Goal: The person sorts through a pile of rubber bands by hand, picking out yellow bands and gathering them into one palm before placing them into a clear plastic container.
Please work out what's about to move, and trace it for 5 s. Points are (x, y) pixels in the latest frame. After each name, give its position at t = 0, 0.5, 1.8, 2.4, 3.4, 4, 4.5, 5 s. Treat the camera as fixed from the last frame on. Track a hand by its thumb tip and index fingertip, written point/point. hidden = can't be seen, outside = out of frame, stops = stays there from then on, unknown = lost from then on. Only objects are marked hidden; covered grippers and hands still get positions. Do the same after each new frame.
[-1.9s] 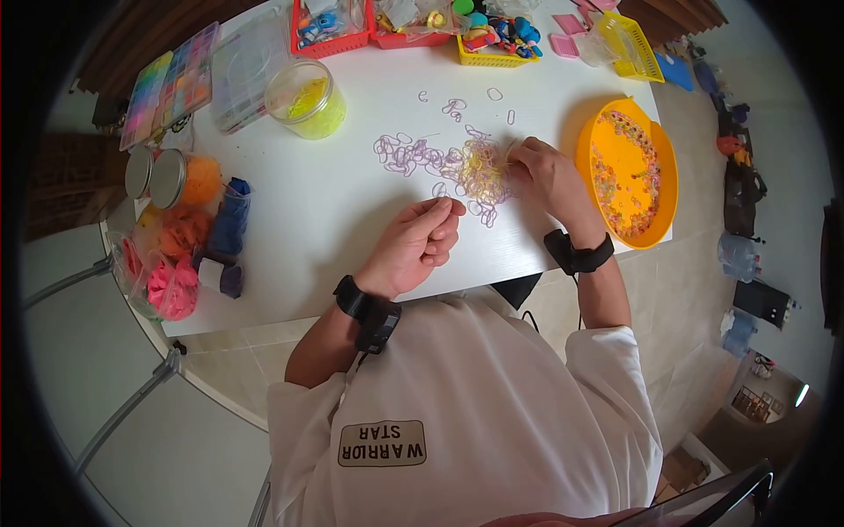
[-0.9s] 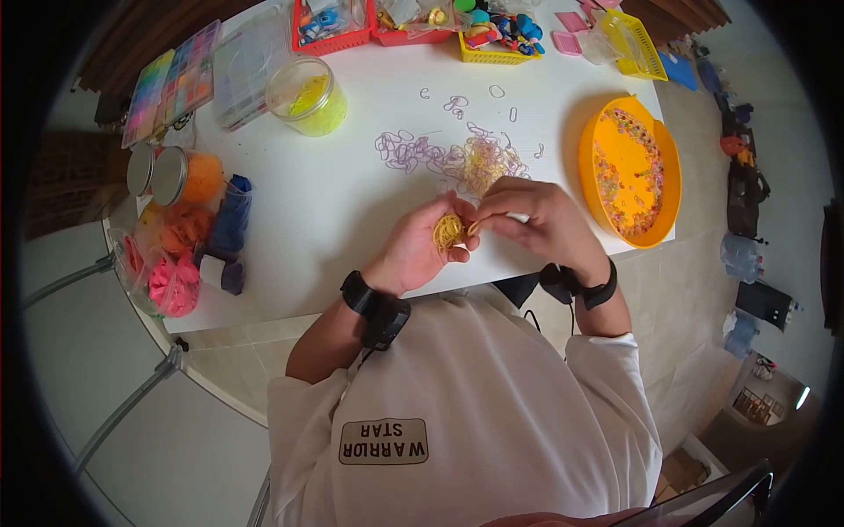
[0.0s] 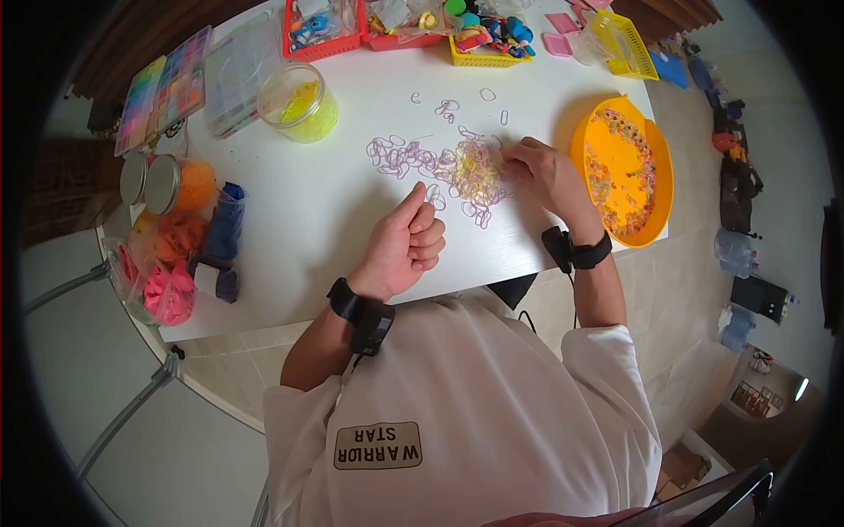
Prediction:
yellow rubber band: hidden hidden hidden hidden hidden (538, 156) (506, 181) (462, 213)
left hand: (417, 185)/(407, 230) (429, 188)/(444, 212) (408, 185)/(403, 230) (423, 191)/(427, 226) (407, 187)/(398, 232) unknown
right hand: (512, 169)/(511, 161) (489, 210)/(483, 200) (532, 168)/(529, 161) (474, 211)/(460, 194) (540, 178)/(525, 167) (544, 163)/(545, 157) (510, 188)/(509, 177) (467, 220)/(471, 207)

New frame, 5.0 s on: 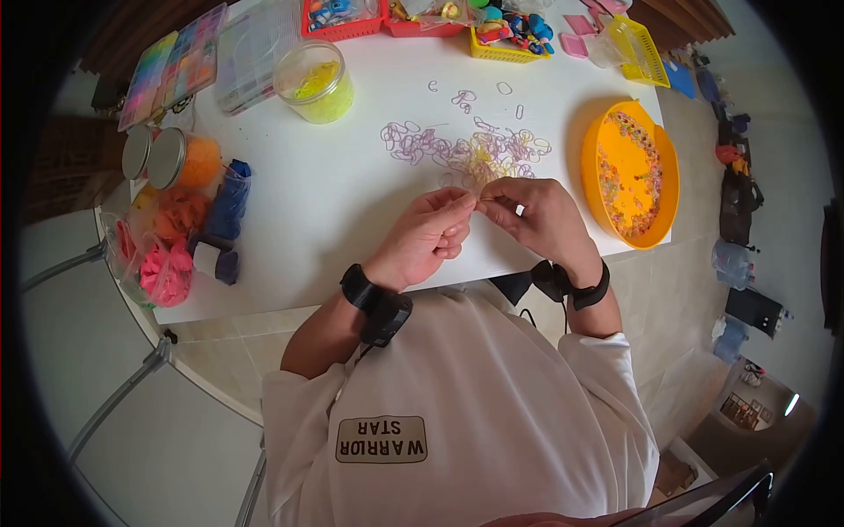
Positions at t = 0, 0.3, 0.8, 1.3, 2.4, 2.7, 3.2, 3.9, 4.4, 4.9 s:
bunch of yellow rubber bands: (437, 228) (443, 230) (430, 233) (416, 232) (437, 220) (418, 219) (426, 223) (439, 228) (462, 230) (459, 234)
left hand: (468, 198)/(470, 205) (464, 201)/(462, 211) (441, 211)/(445, 209) (419, 194)/(428, 215) (436, 176)/(454, 194) (423, 173)/(422, 209) (399, 173)/(393, 219) (450, 187)/(465, 207) (473, 193)/(481, 209) (462, 188)/(481, 211)
right hand: (483, 209)/(487, 196) (525, 195)/(531, 192) (542, 191)/(548, 186) (554, 150)/(552, 145) (456, 220)/(449, 212) (524, 180)/(517, 166) (544, 164)/(543, 160) (536, 184)/(536, 175) (479, 238)/(483, 217) (474, 248)/(478, 225)

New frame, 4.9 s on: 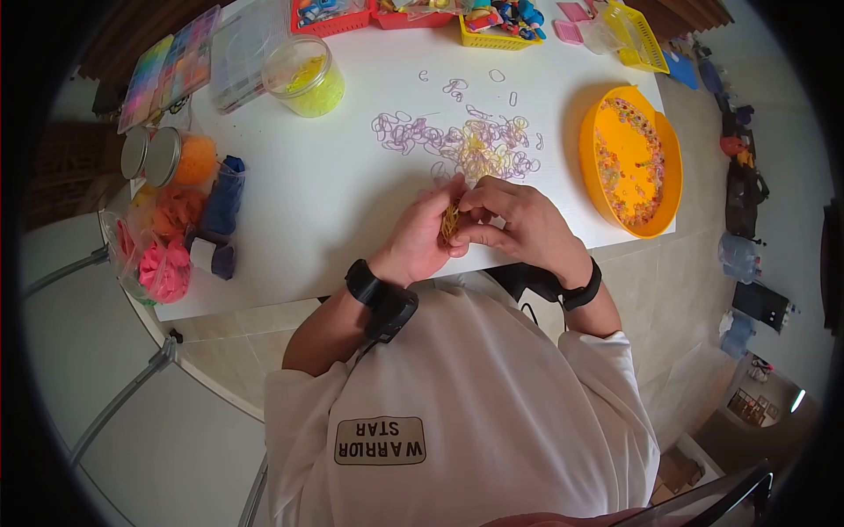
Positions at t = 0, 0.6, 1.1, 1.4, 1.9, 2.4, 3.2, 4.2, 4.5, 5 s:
bunch of yellow rubber bands: (450, 223) (434, 231) (427, 210) (426, 210) (446, 212) (424, 215) (439, 221) (405, 221) (414, 220) (430, 219)
yellow rubber band: hidden hidden hidden hidden (487, 191) (509, 192) (464, 211) hidden hidden hidden
left hand: (452, 175)/(472, 197) (449, 193)/(462, 200) (427, 177)/(438, 208) (427, 177)/(438, 208) (458, 171)/(471, 195) (436, 184)/(430, 202) (440, 186)/(455, 200) (397, 163)/(395, 211) (399, 168)/(398, 213) (404, 169)/(403, 211)
right hand: (465, 236)/(468, 211) (527, 129)/(524, 123) (543, 136)/(542, 132) (559, 138)/(556, 129) (508, 190)/(503, 180) (517, 192)/(515, 185) (485, 213)/(479, 205) (501, 160)/(500, 150) stops

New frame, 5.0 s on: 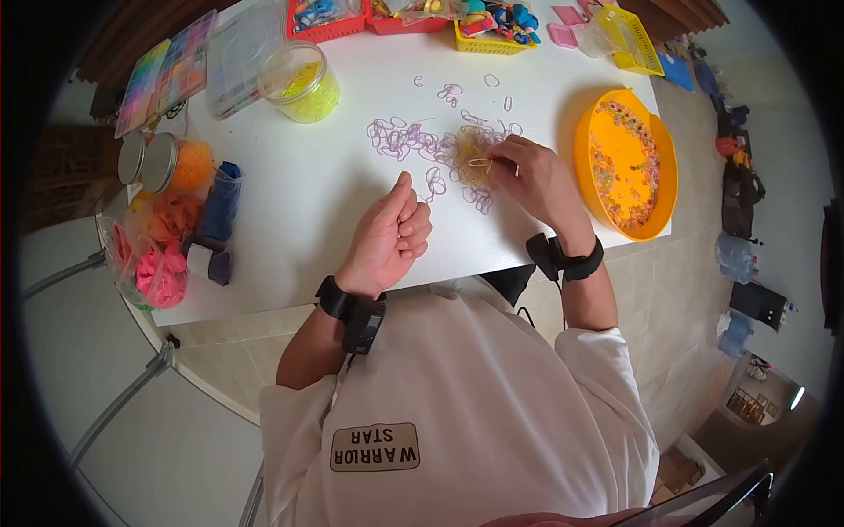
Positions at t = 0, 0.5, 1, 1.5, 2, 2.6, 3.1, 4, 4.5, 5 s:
yellow rubber band: (479, 162) (459, 212) (483, 198) (478, 203) hidden hidden hidden hidden hidden hidden
yellow rubber band: hidden hidden hidden hidden hidden hidden hidden (470, 193) (483, 193) (492, 197)
left hand: (399, 175)/(398, 218) (442, 179)/(463, 208) (441, 195)/(432, 222) (436, 197)/(451, 206) (428, 181)/(452, 208) (418, 179)/(423, 213) (417, 186)/(425, 218) (465, 193)/(470, 209) (431, 203)/(424, 221) (441, 191)/(451, 207)
right hand: (496, 166)/(492, 157) (468, 216)/(456, 199) (487, 199)/(477, 186) (482, 202)/(474, 191) (461, 227)/(448, 208) (535, 148)/(529, 139) (504, 163)/(493, 150) (475, 198)/(474, 188) (483, 196)/(483, 189) (493, 203)/(492, 192)

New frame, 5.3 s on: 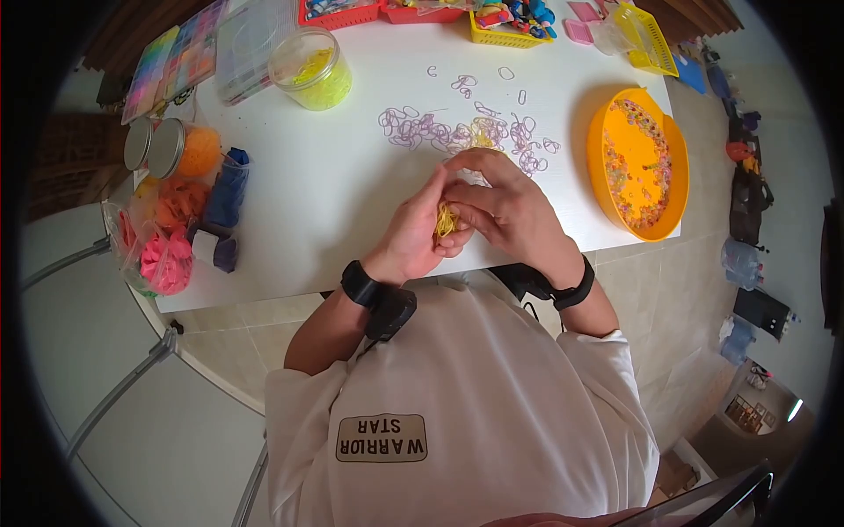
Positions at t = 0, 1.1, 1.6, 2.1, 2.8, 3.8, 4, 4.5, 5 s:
bunch of yellow rubber bands: (446, 220) hidden hidden (450, 230) (426, 221) hidden hidden (454, 223) (441, 217)
left hand: (440, 165)/(463, 200) (399, 164)/(404, 217) (403, 164)/(408, 214) (461, 190)/(469, 216) (429, 170)/(430, 212) (410, 166)/(411, 211) (422, 175)/(434, 203) (462, 181)/(476, 204) (453, 177)/(455, 204)
right hand: (459, 210)/(451, 197) (528, 153)/(526, 146) (542, 149)/(540, 139) (478, 223)/(467, 203) (500, 184)/(493, 170) (530, 167)/(529, 156) (531, 163)/(530, 155) (484, 217)/(471, 201) (508, 191)/(505, 174)

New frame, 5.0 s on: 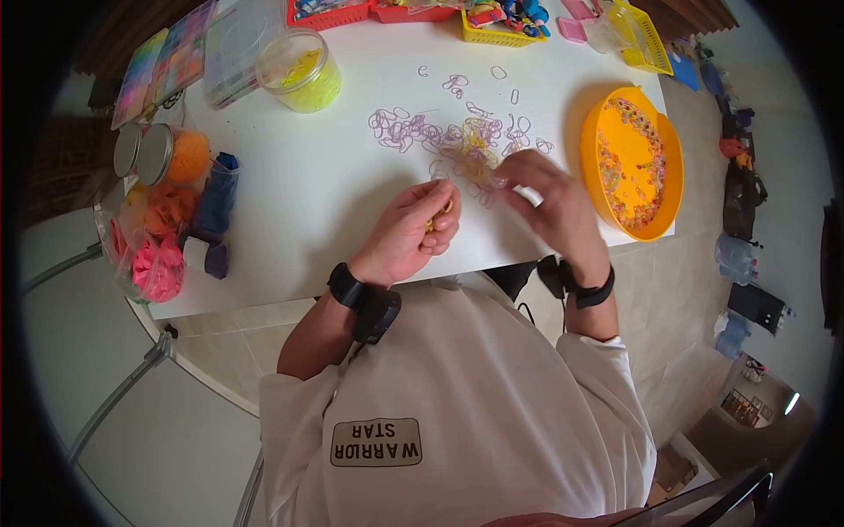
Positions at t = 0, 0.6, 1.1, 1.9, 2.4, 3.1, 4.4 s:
bunch of yellow rubber bands: (433, 221) (405, 221) (424, 225) (424, 224) hidden hidden hidden
left hand: (444, 180)/(447, 208) (408, 168)/(403, 216) (435, 189)/(445, 209) (431, 176)/(436, 209) (403, 164)/(395, 217) (408, 167)/(397, 217) (419, 171)/(410, 215)
right hand: (501, 194)/(498, 176) (525, 155)/(522, 146) (540, 157)/(539, 144) (469, 200)/(461, 187) (500, 169)/(499, 159) (510, 171)/(511, 166) (551, 162)/(550, 152)

